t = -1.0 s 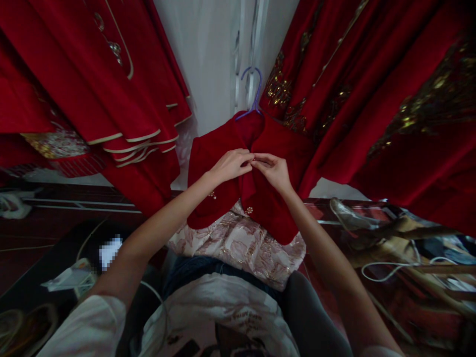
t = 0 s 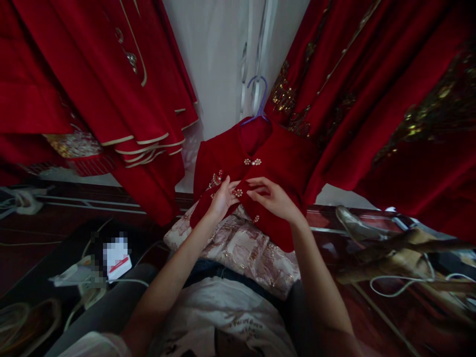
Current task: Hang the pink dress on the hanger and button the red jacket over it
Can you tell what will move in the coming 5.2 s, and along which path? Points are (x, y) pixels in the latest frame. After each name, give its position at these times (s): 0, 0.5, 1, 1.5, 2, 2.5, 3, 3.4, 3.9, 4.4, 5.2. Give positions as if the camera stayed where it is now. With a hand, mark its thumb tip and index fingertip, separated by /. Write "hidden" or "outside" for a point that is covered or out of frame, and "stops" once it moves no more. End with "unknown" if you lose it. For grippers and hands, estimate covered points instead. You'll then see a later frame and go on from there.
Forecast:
left hand: (231, 177)/(243, 184) (233, 188)/(229, 180) (227, 184)/(221, 176) (227, 180)/(224, 176) (224, 178)/(224, 175) (221, 197)/(219, 186) (213, 206)/(216, 194) (233, 217)/(233, 206) (223, 202)/(224, 196) stops
right hand: (248, 194)/(247, 184) (239, 197)/(248, 188) (243, 194)/(248, 190) (229, 175)/(231, 174) (230, 173)/(230, 172) (250, 190)/(248, 189) (243, 208)/(244, 201) (254, 196)/(255, 192) (233, 198)/(234, 193) (231, 199)/(229, 194) (230, 199)/(225, 197)

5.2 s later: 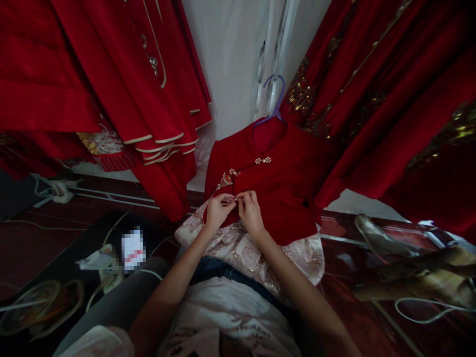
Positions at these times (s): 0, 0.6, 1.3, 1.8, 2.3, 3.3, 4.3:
red jacket with floral clasps: (263, 180) (262, 179) (264, 181) (265, 180) (264, 179) (267, 180) (275, 151)
left hand: (234, 203)/(235, 199) (236, 203)/(236, 196) (239, 200)/(237, 202) (237, 180)/(238, 175) (240, 172)/(241, 173) (267, 162)/(265, 158) (236, 159)/(231, 151)
right hand: (241, 200)/(235, 198) (262, 186)/(261, 185) (284, 182)/(283, 179) (286, 182)/(284, 180) (283, 183)/(281, 181) (282, 185)/(281, 182) (301, 142)/(314, 146)

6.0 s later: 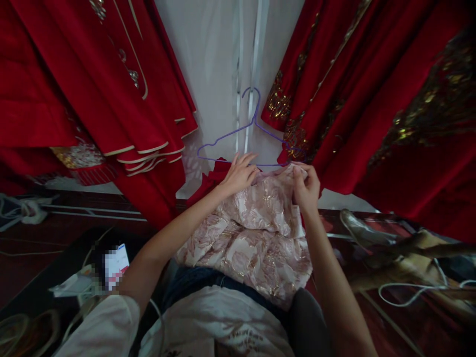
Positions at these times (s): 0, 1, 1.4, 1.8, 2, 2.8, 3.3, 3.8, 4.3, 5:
pink brocade dress: (251, 232) (254, 234) (253, 234) (254, 234) (254, 234) (252, 235) (243, 230) (242, 230) stops
left hand: (257, 173)/(256, 174) (255, 187)/(255, 188) (253, 187)/(255, 187) (254, 186)/(255, 187) (254, 187)/(255, 187) (258, 184)/(258, 185) (186, 166)/(188, 166) (186, 160)/(190, 160) (188, 154)/(193, 155) (202, 145)/(204, 147)

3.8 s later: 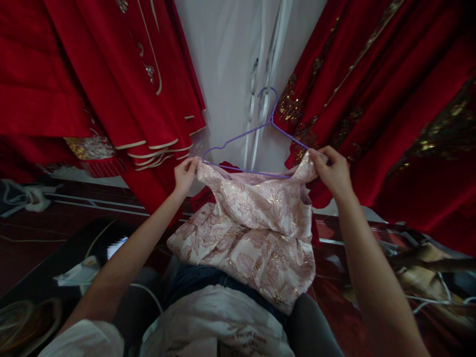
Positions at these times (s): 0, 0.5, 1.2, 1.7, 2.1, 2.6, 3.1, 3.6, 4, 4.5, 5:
red jacket with floral clasps: (225, 168) (225, 168) (225, 168) (204, 195) (203, 194) (194, 182) (229, 159) (238, 156) (249, 153) (258, 151) (266, 154)
left hand: (197, 158)/(199, 158) (199, 152)/(203, 153) (215, 144)/(216, 146) (212, 178)/(211, 173) (214, 178)/(212, 175) (209, 140)/(205, 140) (251, 161)/(250, 156) (232, 166)/(231, 162) (232, 159)/(229, 159) (235, 161)/(230, 162) (236, 163)/(231, 164)
right hand: (312, 152)/(314, 160) (315, 151)/(319, 158) (314, 151)/(317, 159) (307, 154)/(309, 162) (308, 154)/(310, 162) (311, 153)/(312, 161) (314, 154)/(321, 164) (282, 141)/(280, 152) unknown

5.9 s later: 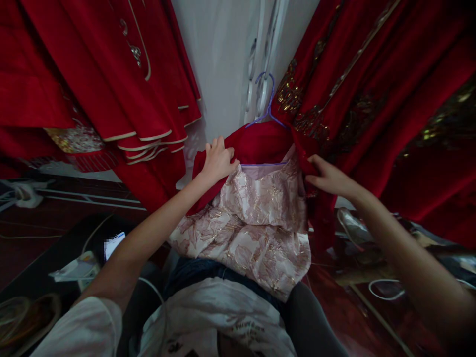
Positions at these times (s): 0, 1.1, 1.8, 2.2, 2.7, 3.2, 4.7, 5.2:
red jacket with floral clasps: (260, 149) (258, 151) (259, 173) stops
pink brocade dress: (251, 227) (247, 250) stops
left hand: (238, 160)/(231, 161) (242, 165)/(242, 159) (256, 162)/(251, 158) (254, 165)/(257, 162) (261, 161)/(257, 163) (260, 164)/(258, 164) (250, 185)/(252, 185) (205, 200)/(212, 198)
right hand: (307, 177)/(305, 169) (271, 170)/(275, 160) (265, 174)/(265, 156) (263, 166)/(261, 154) (265, 160)/(261, 154) (262, 161)/(262, 155) (251, 194)/(259, 182) (269, 188)/(271, 178)

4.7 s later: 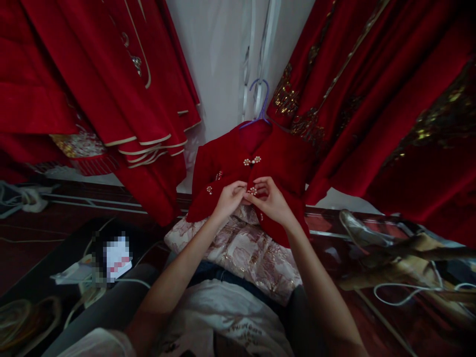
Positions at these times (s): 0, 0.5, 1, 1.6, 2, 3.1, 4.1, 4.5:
left hand: (247, 187)/(248, 187) (203, 202)/(210, 200) (234, 211)/(238, 209) (224, 186)/(221, 179) (226, 182)/(222, 177) (221, 216)/(227, 202) (221, 209)/(223, 206) (225, 211)/(225, 204)
right hand: (247, 195)/(255, 184) (264, 189)/(266, 180) (264, 190)/(263, 180) (238, 182)/(238, 175) (229, 178)/(227, 172) (247, 206)/(247, 196) (226, 208)/(227, 201) (229, 203)/(227, 201)

